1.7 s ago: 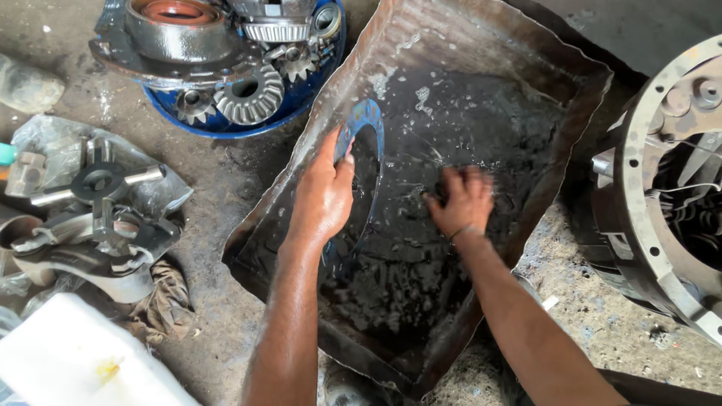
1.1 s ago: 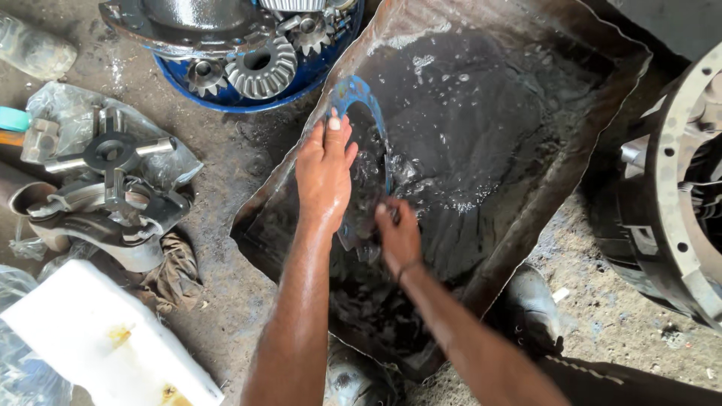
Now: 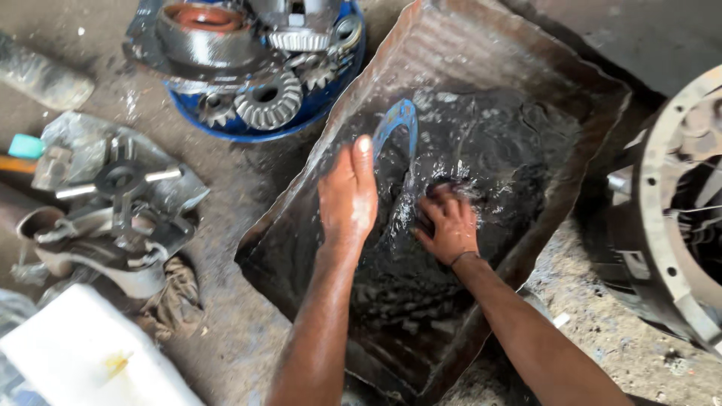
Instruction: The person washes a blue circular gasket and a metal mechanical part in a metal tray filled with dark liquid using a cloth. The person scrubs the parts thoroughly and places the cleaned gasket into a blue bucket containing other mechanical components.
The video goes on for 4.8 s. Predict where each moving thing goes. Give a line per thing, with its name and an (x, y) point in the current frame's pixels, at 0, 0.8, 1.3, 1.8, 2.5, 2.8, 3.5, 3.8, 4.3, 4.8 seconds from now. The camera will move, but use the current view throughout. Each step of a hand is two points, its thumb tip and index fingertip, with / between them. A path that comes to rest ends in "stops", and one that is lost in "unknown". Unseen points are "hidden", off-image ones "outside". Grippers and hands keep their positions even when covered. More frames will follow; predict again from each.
blue ring gasket: (387, 169) (378, 198) (373, 212) (373, 156) (350, 141) (341, 117) (399, 187) (350, 213) (340, 193) (355, 177)
maroon cloth rag: (438, 197) (437, 193) (445, 215) (459, 193) (366, 259) (416, 255) (427, 243) (435, 235) (422, 214) (364, 168)
left hand: (366, 134)/(366, 146) (413, 205)/(422, 181) (339, 200)/(344, 194) (269, 158)/(288, 155) (299, 156)/(317, 143) (261, 143)/(286, 135) (295, 146)/(323, 154) (335, 168)/(329, 161) (318, 147)/(330, 155) (315, 127)/(357, 139)
right hand: (420, 225)/(429, 195) (418, 179)/(430, 149) (438, 202)/(438, 185) (468, 170)/(452, 167) (360, 264)/(361, 239) (416, 255)/(403, 221) (402, 218)/(398, 187) (364, 240)/(348, 237) (418, 223)/(428, 209) (355, 185)/(350, 170)

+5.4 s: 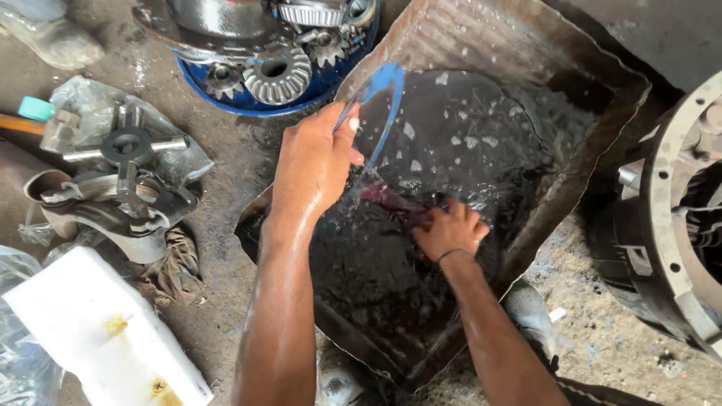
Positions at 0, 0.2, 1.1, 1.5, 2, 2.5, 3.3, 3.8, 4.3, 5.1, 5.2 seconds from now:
blue ring gasket: (369, 130) (409, 105) (360, 51) outside outside outside outside stops
maroon cloth rag: (397, 205) (438, 217) stops
curved metal bearing cap with bolts: (135, 189) (135, 189) (135, 189) (135, 189) (135, 189) (135, 189) (135, 189) (130, 186) (138, 187) (143, 199) (151, 204)
left hand: (353, 120)/(355, 110) (391, 117)/(399, 112) (363, 205)/(340, 192) (377, 236)/(357, 220) (376, 227)/(355, 213) (376, 220)/(362, 215) (200, 173)/(188, 171) (212, 207)/(175, 194) (198, 194)/(174, 188) (197, 235)/(176, 220) (202, 233)/(185, 218)
right hand: (416, 233)/(431, 215) (462, 160)/(452, 164) (390, 58)/(389, 46) outside (225, 71)/(203, 35) (210, 49)/(190, 14) (389, 174)/(400, 148) (392, 206)/(414, 178) (383, 203)/(408, 170) (380, 206)/(407, 183) (379, 205)/(406, 183)

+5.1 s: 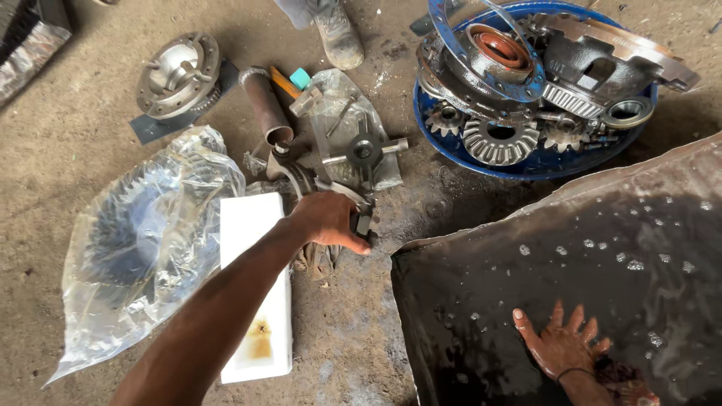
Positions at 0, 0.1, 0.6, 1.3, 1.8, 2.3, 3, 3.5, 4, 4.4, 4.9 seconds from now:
maroon cloth rag: (626, 383) (626, 383) (626, 383) (626, 383) (626, 383) (626, 383) (626, 383) (622, 386) (652, 380) (645, 371) (531, 346)
curved metal bearing cap with bolts: (344, 205) (352, 218) (341, 286) (537, 349) (521, 334) (467, 355) (510, 332) (515, 329) (549, 335) (546, 334) (526, 327)
left hand: (364, 258)/(352, 232) (373, 263)/(362, 236) (352, 262)/(332, 282) (532, 298)/(518, 325) (509, 323)/(497, 305) (488, 312)/(448, 318) (511, 324)/(510, 313) (533, 324)/(517, 305) (533, 342)/(532, 304) (519, 330)/(512, 306) (502, 312)/(495, 306)
right hand: (520, 318)/(560, 311) (520, 317)/(559, 310) (530, 301)/(558, 283) (525, 341)/(540, 308) (511, 358)/(545, 336) (460, 357)/(486, 342) (483, 331)/(498, 328) (559, 384)/(602, 363) (579, 366)/(617, 348) (576, 370)/(612, 352) (516, 340)/(515, 319)

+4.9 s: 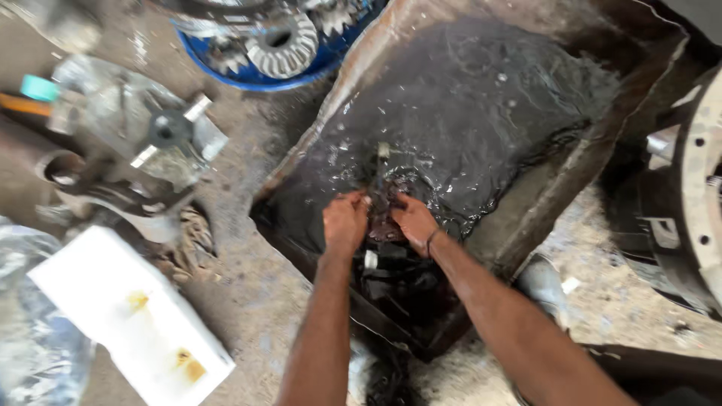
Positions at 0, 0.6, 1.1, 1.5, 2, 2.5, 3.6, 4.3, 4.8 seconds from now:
maroon cloth rag: (389, 214) (450, 182) (386, 198) (391, 208) (397, 194) (397, 187) (446, 166) (396, 234) (395, 226)
left hand: (366, 200)/(361, 198) (377, 198)/(376, 185) (378, 202)/(366, 192) (374, 198)/(371, 190) (373, 197)/(370, 191) stops
right hand: (391, 214)/(383, 197) (440, 200)/(455, 180) (390, 211)/(386, 196) (394, 206)/(392, 199) (408, 180)/(410, 178) (384, 196)/(387, 197) (446, 206)/(452, 177) (405, 251)/(395, 240) (407, 245)/(384, 232)

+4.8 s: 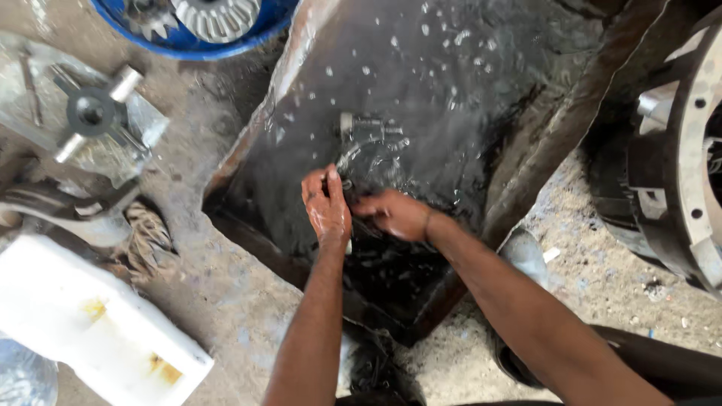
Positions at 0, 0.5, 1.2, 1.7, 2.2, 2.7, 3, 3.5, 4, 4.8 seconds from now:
maroon cloth rag: (363, 205) (362, 197) (366, 205) (367, 205) (361, 188) (400, 154) (397, 160) (352, 128) (407, 101) (356, 135)
curved metal bearing cap with bolts: (345, 171) (343, 170) (346, 171) (348, 171) (342, 171) (344, 173) (344, 171) (345, 172) (345, 167) (348, 157)
left hand: (334, 169)/(329, 171) (332, 171)/(330, 172) (334, 169)/(334, 167) (334, 170)/(334, 166) (333, 171)/(333, 169) (333, 171)/(334, 170) (334, 171)/(336, 169) (356, 171)/(332, 155) (357, 174)/(335, 156) (345, 190)/(336, 151)
right hand: (379, 221)/(353, 210) (386, 221)/(352, 207) (396, 219)/(358, 209) (397, 219)/(364, 218) (378, 196)/(350, 184) (413, 173)/(412, 143) (400, 179)/(405, 153) (340, 133)/(345, 112) (400, 71)/(420, 54) (362, 135)/(360, 117)

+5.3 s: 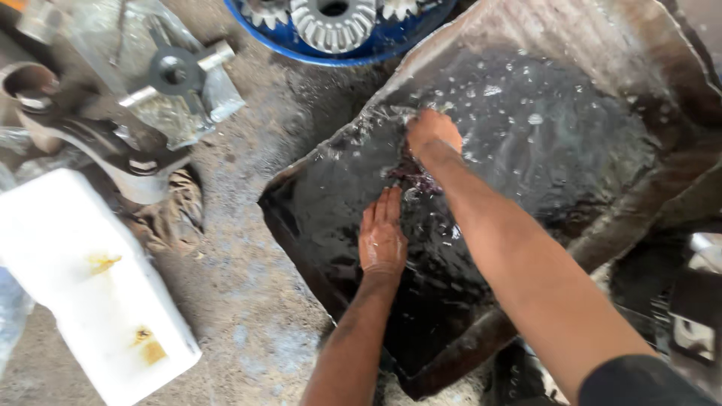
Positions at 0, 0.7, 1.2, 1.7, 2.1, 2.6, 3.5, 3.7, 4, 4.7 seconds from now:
maroon cloth rag: (415, 167) (453, 148) (496, 149) (432, 147) (502, 155) (402, 261) (494, 216) (497, 210) (503, 204) (476, 203)
curved metal bearing cap with bolts: (405, 192) (400, 191) (403, 199) (402, 198) (401, 201) (402, 207) (388, 221) (398, 212) (398, 208) (396, 200)
left hand: (393, 225)/(394, 185) (391, 221)/(386, 181) (393, 221)/(389, 188) (394, 223)/(391, 196) (399, 213)/(393, 187) (400, 200)/(401, 183) (454, 283)/(439, 266) (427, 292)/(427, 281) (426, 289)/(425, 280) (408, 264)/(404, 244)
right hand: (406, 124)/(413, 125) (464, 107)/(481, 102) (486, 167)/(489, 143) (427, 140)/(438, 131) (500, 173)/(497, 147) (399, 286)/(400, 265) (478, 226)/(516, 195) (477, 223)/(520, 194) (476, 222)/(519, 191) (469, 226)/(485, 188)

